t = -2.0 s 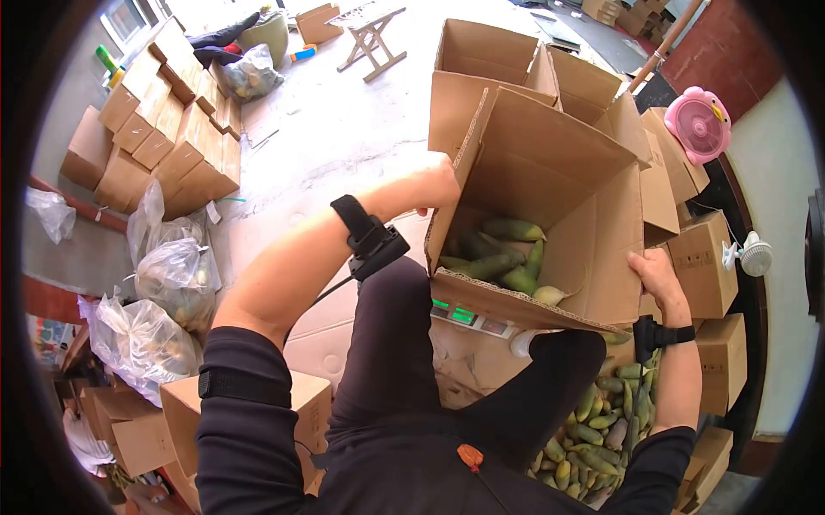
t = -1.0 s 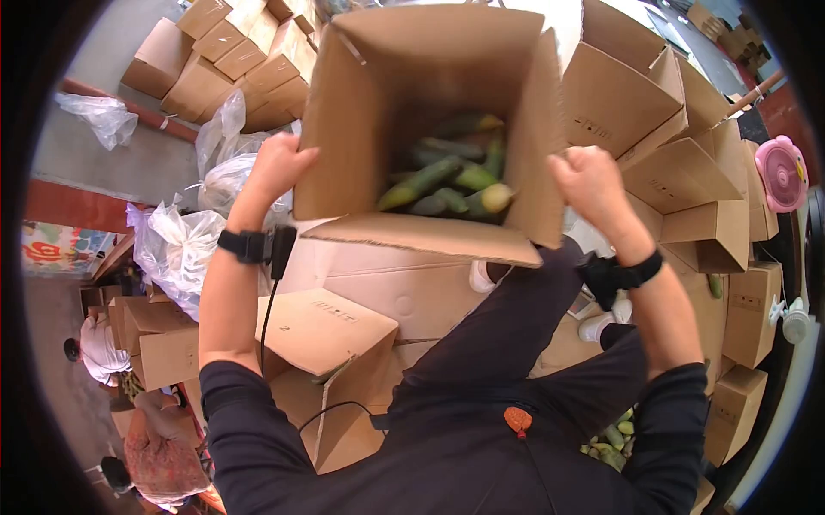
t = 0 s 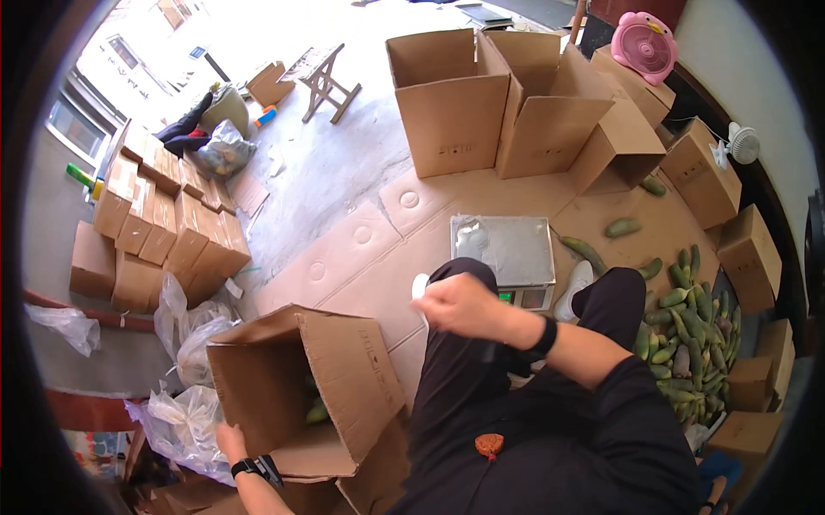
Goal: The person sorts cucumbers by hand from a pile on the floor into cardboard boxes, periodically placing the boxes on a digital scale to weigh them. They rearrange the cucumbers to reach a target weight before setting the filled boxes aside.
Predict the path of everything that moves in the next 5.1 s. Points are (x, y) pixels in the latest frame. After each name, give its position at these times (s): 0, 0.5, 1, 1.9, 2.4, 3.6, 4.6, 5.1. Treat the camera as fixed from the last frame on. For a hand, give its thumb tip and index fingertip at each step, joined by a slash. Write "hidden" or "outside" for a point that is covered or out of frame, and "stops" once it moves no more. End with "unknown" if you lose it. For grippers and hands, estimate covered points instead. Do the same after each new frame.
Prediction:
cardboard box of cucumbers: (303, 393) (382, 358) stops
open cardboard box: (449, 103) (449, 103) (449, 103) (443, 99) (423, 95) (552, 193) (549, 209) (546, 206)
left hand: (237, 428)/(230, 427) (235, 297)/(217, 275) (438, 119)/(431, 85) (437, 97)/(428, 89) (422, 109)/(413, 99) (568, 266)/(563, 261) (559, 265)/(552, 252) (544, 261)/(544, 252)
right hand: (417, 306)/(437, 319) (549, 254)/(553, 267) (552, 257)/(550, 258) (555, 250)/(552, 248) (561, 253)/(558, 251) (574, 302)/(573, 297) (654, 328)/(651, 325) (637, 372)/(643, 369)

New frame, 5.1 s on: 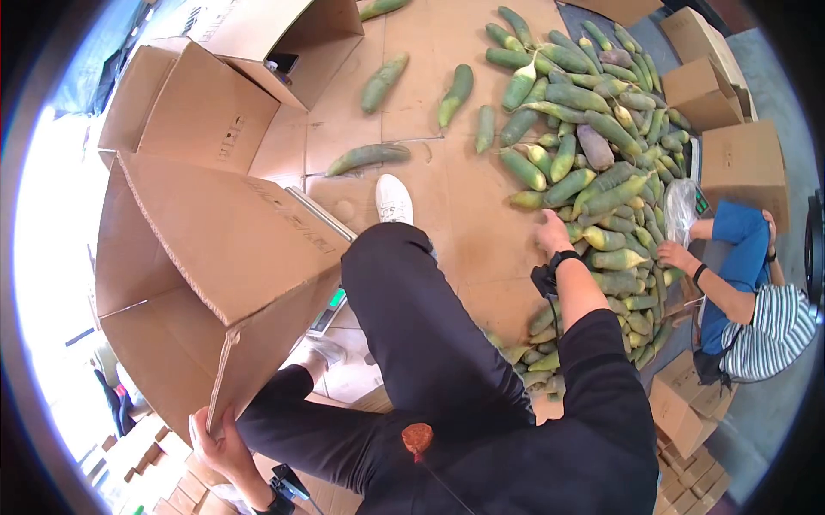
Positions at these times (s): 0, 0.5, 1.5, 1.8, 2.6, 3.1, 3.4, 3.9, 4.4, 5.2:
open cardboard box: (213, 277) (218, 271) (176, 317) (165, 338) (182, 346) (190, 338) (213, 326) (222, 305) (224, 284) (213, 276)
green cucumber with pale tip: (567, 188) (571, 182) (500, 220) (405, 153) hidden hidden hidden hidden hidden hidden
right hand: (537, 226)/(545, 211) (540, 196)/(550, 185) (509, 232)/(503, 215) (454, 235)/(435, 165) (231, 337)/(224, 329) (222, 384)/(213, 391) (465, 252)/(457, 248) (531, 313)/(528, 310) (579, 222)/(594, 201) (579, 202)/(586, 197)

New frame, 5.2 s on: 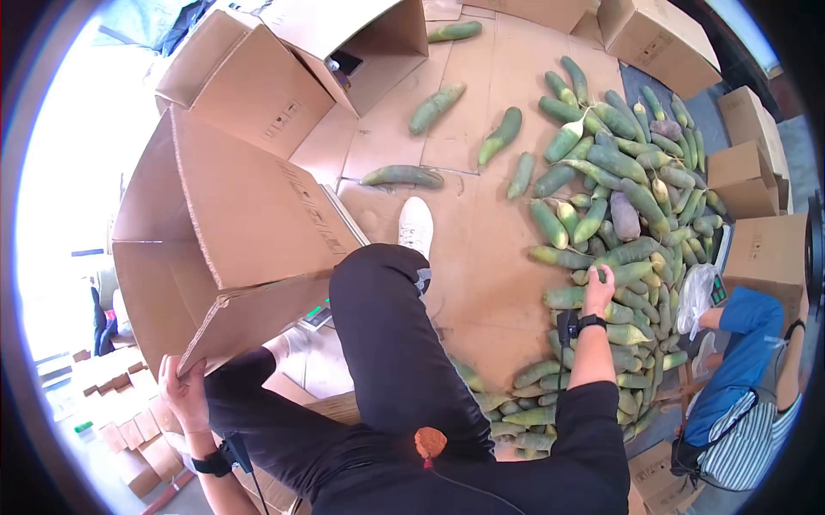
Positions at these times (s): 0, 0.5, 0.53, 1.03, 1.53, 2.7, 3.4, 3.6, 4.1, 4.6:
open cardboard box: (226, 245) (190, 289) (189, 292) (192, 309) (194, 293) (236, 284) (236, 272) (231, 274) (203, 289) (163, 302)
long green cucumber: (619, 274) (565, 268) (557, 269) (108, 354) hidden hidden hidden hidden hidden hidden
thick green cucumber: hidden hidden hidden hidden (553, 432) (553, 432) (541, 418) (539, 420) (499, 408) (356, 490)
left hand: (198, 361)/(188, 359) (198, 367)/(186, 371) (198, 367)/(185, 371) (199, 367)/(184, 368) (201, 368)/(184, 369) (201, 357)/(183, 349) (198, 353)/(180, 347) (198, 355)/(186, 351) (202, 364)/(186, 366) (196, 371)/(182, 378)
right hand: (594, 268)/(602, 265) (566, 297)/(570, 283) (561, 297)/(563, 280) (226, 374)/(191, 350) (189, 346)/(192, 342) (556, 407)/(563, 401) (581, 397)/(589, 404) (579, 391)/(587, 401) (515, 366)/(534, 349) (506, 442)/(670, 380)

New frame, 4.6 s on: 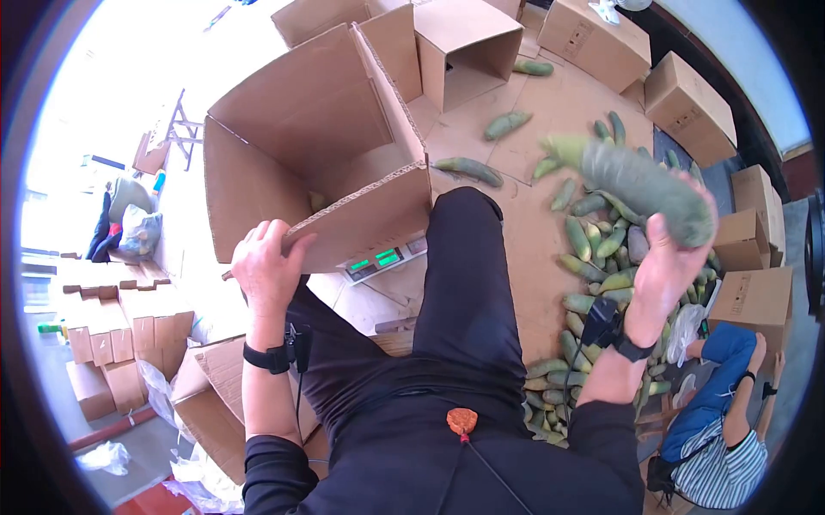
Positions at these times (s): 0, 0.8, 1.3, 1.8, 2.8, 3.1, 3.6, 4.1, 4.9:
open cardboard box: (316, 154) (318, 151) (355, 174) (358, 182) (351, 171) (357, 161) (335, 162) (326, 171) (361, 174)
green cucumber with pale tip: (483, 354) (483, 354) (483, 354) (483, 354) hidden hidden (563, 277) (408, 120) hidden
left hand: (310, 236)/(285, 240) (310, 240)/(286, 242) (315, 233)/(286, 230) (312, 229)/(282, 222) (298, 231)/(279, 227) (302, 233)/(284, 229) (317, 232)/(293, 235) (317, 234)/(291, 238) (309, 228)/(279, 222)
right hand: (650, 214)/(692, 185) (326, 181)/(323, 172) (562, 252)/(561, 246) (513, 387)/(512, 381) (476, 344)/(474, 337) (497, 352)/(498, 345) (570, 288)/(582, 276) (420, 131)/(433, 104) (533, 337)/(532, 336)

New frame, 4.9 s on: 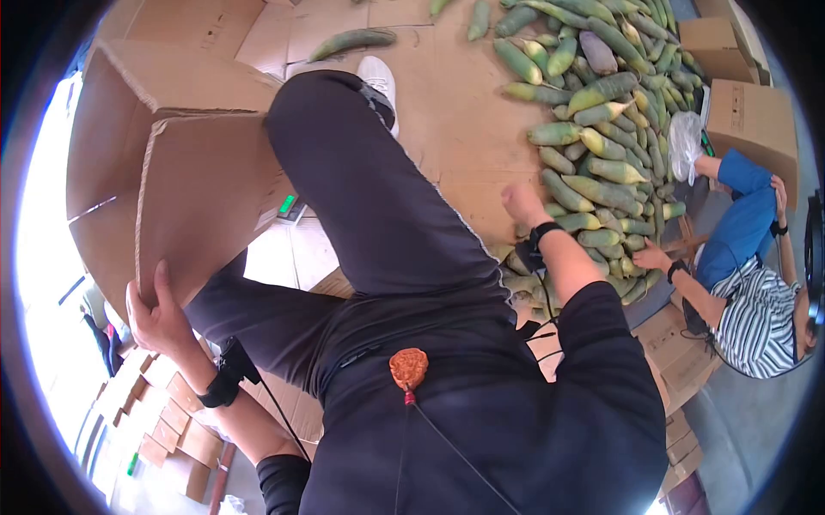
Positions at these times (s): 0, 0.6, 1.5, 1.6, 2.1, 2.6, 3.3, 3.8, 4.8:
open cardboard box: (174, 161) (182, 157) (172, 153) (166, 149) (126, 191) (125, 208) (173, 166) (188, 160) (154, 165)
dull green cucumber: hidden (498, 249) (502, 235) (502, 234) (502, 89) (48, 204) hidden hidden hidden
pale green cucumber: hidden hidden hidden hidden hidden hidden hidden (498, 273) (514, 243)
right hand: (504, 196)/(504, 195) (458, 259)/(456, 253) (491, 252)/(490, 239) (499, 240)/(502, 225) (537, 104)/(545, 79) unknown

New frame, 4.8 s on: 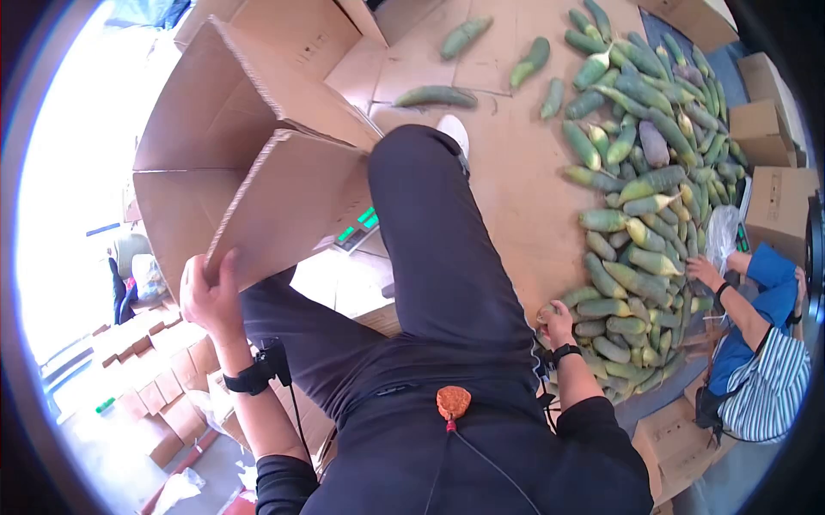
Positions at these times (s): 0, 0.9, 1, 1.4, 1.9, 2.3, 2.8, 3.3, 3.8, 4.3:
open cardboard box: (251, 161) (224, 180) (230, 182) (263, 169) (273, 168) (273, 166) (275, 162) (276, 162) (272, 154) (236, 156)
pale green cucumber: (548, 318) (219, 155) (231, 152) hidden hidden hidden hidden hidden hidden hidden
slender green cucumber: (579, 296) (579, 296) (579, 296) (579, 296) (579, 296) (579, 296) (579, 290) (577, 287) (564, 268) (468, 72)
left hand: (231, 249)/(210, 259) (230, 253)/(211, 266) (231, 253)/(212, 264) (230, 250)/(206, 254) (229, 246)/(207, 251) (223, 247)/(207, 248) (217, 248)/(208, 247) (212, 250)/(204, 247) (218, 251)/(205, 254) (226, 248)/(209, 256)
right hand: (543, 310)/(551, 301) (219, 167)/(213, 132) (242, 155)/(238, 133) (523, 174)/(519, 164) (562, 309)/(561, 307) (557, 292)/(566, 299) (568, 286)/(565, 295) (560, 279)/(552, 286) (557, 265)/(553, 271) (485, 135)/(480, 116)

